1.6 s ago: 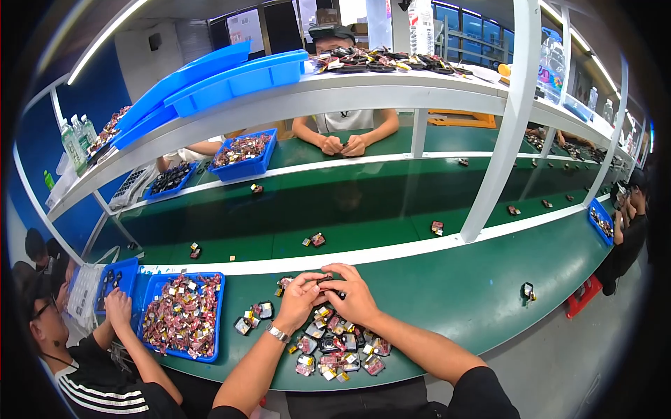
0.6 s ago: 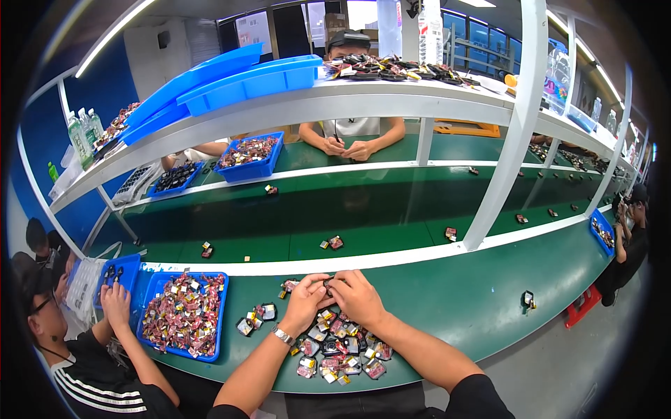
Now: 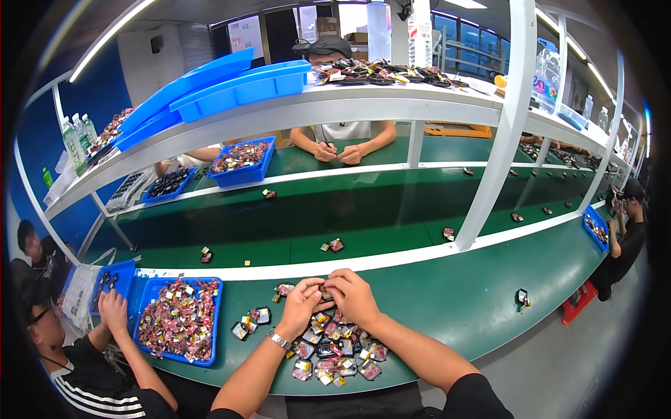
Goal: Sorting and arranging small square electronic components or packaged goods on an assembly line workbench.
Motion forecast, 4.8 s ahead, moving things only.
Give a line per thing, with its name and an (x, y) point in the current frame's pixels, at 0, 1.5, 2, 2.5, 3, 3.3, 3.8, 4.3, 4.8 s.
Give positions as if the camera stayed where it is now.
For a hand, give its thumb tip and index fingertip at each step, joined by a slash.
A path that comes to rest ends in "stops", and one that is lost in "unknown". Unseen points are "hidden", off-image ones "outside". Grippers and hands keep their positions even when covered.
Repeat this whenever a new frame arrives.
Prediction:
small black square module with red circuit board: (325, 291) (401, 236) stops
small black square module with red circuit board: (335, 245) (335, 245) (347, 249) (296, 291) (310, 288) (313, 288) stops
left hand: (319, 292)/(322, 281) (305, 287)/(309, 285) (309, 288)/(313, 284) (315, 289)/(322, 280) (318, 295)/(322, 280) (320, 297)/(324, 282) (320, 296)/(323, 284) (317, 292)/(322, 283) (315, 291)/(318, 282)
right hand: (331, 290)/(329, 283) (360, 298)/(365, 281) (357, 254)/(365, 242) (338, 297)/(325, 278) (329, 295)/(326, 288) (331, 298)/(330, 292) (330, 300)/(330, 298) (327, 298)/(325, 293) (326, 299)/(320, 290)

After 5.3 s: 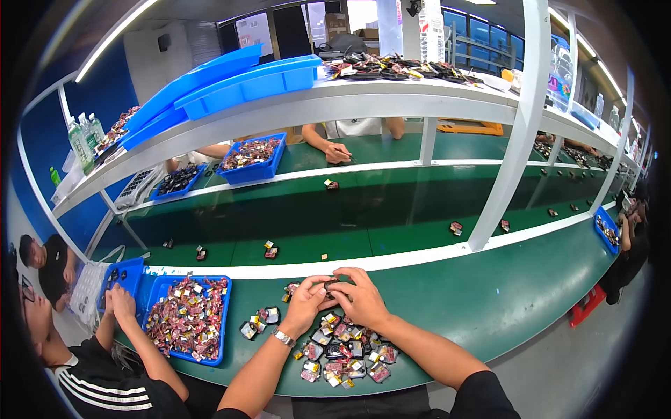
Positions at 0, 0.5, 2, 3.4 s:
small black square module with red circuit board: (330, 288) (330, 291) (389, 241) (442, 237)
small black square module with red circuit board: (272, 251) (272, 251) (272, 251) (330, 299)
right hand: (337, 295)/(331, 286) (336, 294)/(333, 287) (391, 234)/(396, 231) (346, 293)/(344, 279)

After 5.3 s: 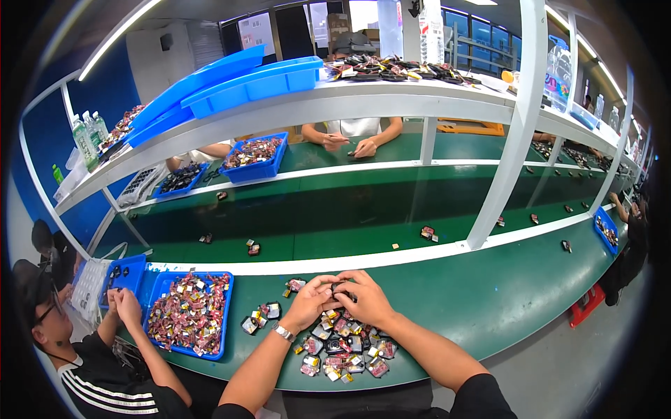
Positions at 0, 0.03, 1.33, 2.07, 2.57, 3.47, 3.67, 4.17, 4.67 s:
small black square module with red circuit board: (340, 289) (339, 289) (333, 288) (331, 286) (337, 287) (381, 246) (390, 236) stops
small black square module with red circuit board: (253, 248) (253, 248) (253, 248) (253, 248) (253, 248) (253, 248) (278, 249) (310, 284) (337, 285)
left hand: (331, 290)/(337, 280) (331, 290)/(337, 280) (327, 289)/(329, 280) (328, 286)/(332, 277) (331, 286)/(334, 278) (309, 274)/(310, 271) (308, 274)/(307, 271) (317, 274)/(322, 274) (332, 287)/(338, 280)
right hand: (340, 297)/(338, 291) (340, 296)/(339, 291) (336, 296)/(331, 288) (339, 290)/(337, 285) (340, 288)/(340, 280) (363, 224)/(369, 222) (303, 249)/(321, 236) (348, 293)/(340, 269) (348, 289)/(346, 278)

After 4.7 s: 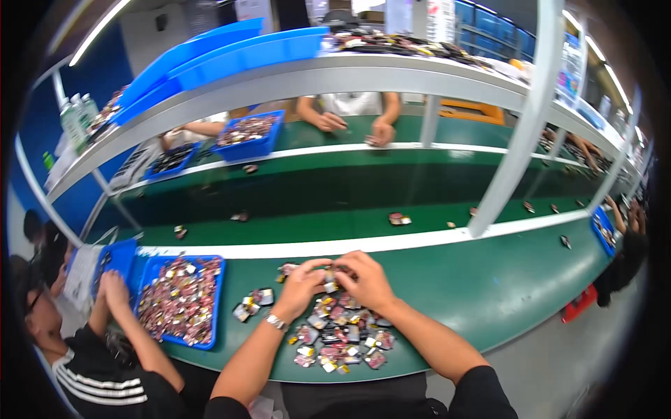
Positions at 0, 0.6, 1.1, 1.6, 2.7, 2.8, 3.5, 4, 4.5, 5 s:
small black square module with red circuit board: (331, 275) (314, 273) (317, 275) (328, 280) (333, 274) (330, 273) (333, 271) (325, 273) (335, 274) (331, 271)
right hand: (339, 275)/(338, 263) (333, 275)/(330, 265) (336, 281)/(334, 276) (333, 284)/(332, 280) (330, 281)/(326, 274) (327, 281)/(323, 273) (329, 277)/(326, 271) (328, 278)/(326, 269) (328, 272)/(328, 263) (339, 256)/(338, 250)

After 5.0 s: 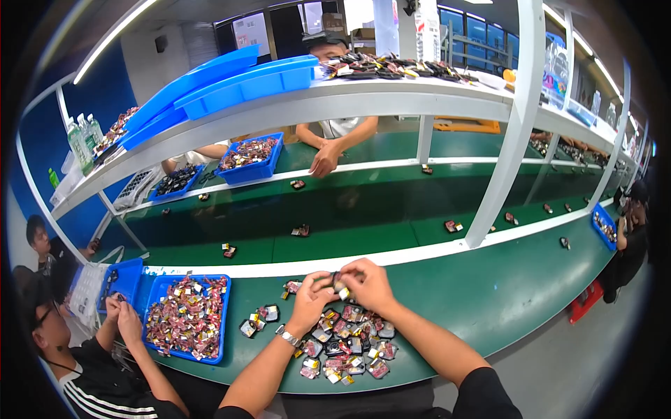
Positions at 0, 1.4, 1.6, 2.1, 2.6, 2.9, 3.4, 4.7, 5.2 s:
small black square module with red circuit board: (340, 283) (398, 232) stops
left hand: (330, 290)/(328, 276) (335, 292)/(339, 277) (335, 292)/(338, 277) (340, 297)/(344, 281) (337, 294)/(343, 282) (335, 294)/(341, 283) stops
right hand: (348, 271)/(347, 266) (352, 296)/(351, 290) (352, 296)/(348, 289) (348, 297)/(346, 290) (347, 299)/(347, 295) (345, 299)/(343, 293) (342, 300)/(338, 292) stops

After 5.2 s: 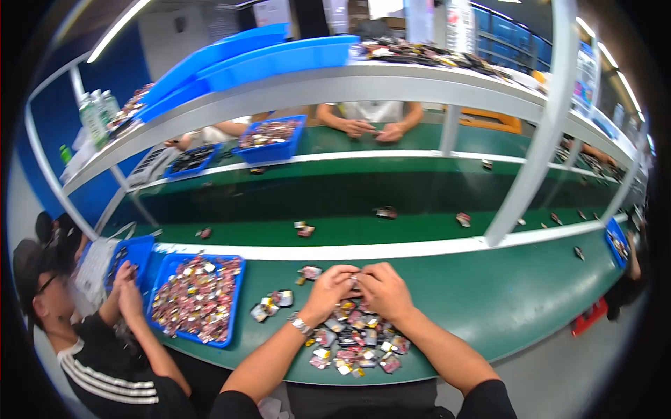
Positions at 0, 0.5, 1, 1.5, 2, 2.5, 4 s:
small black square module with red circuit board: (355, 281) (376, 273) (383, 276) (386, 248) (388, 232) (391, 229) (411, 224)
small dark square module with red circuit board: (386, 212) (386, 212) (386, 212) (386, 212) (386, 212) (386, 212) (458, 206)
left hand: (354, 280)/(359, 270) (365, 277)/(368, 269) (374, 279)/(376, 272) (357, 276)/(356, 261) (356, 280)/(360, 276) stops
right hand: (364, 285)/(362, 278) (372, 278)/(374, 271) (379, 281)/(380, 273) (390, 243)/(393, 238) (390, 225)/(395, 221) (394, 225)/(396, 223) (440, 219)/(451, 200)

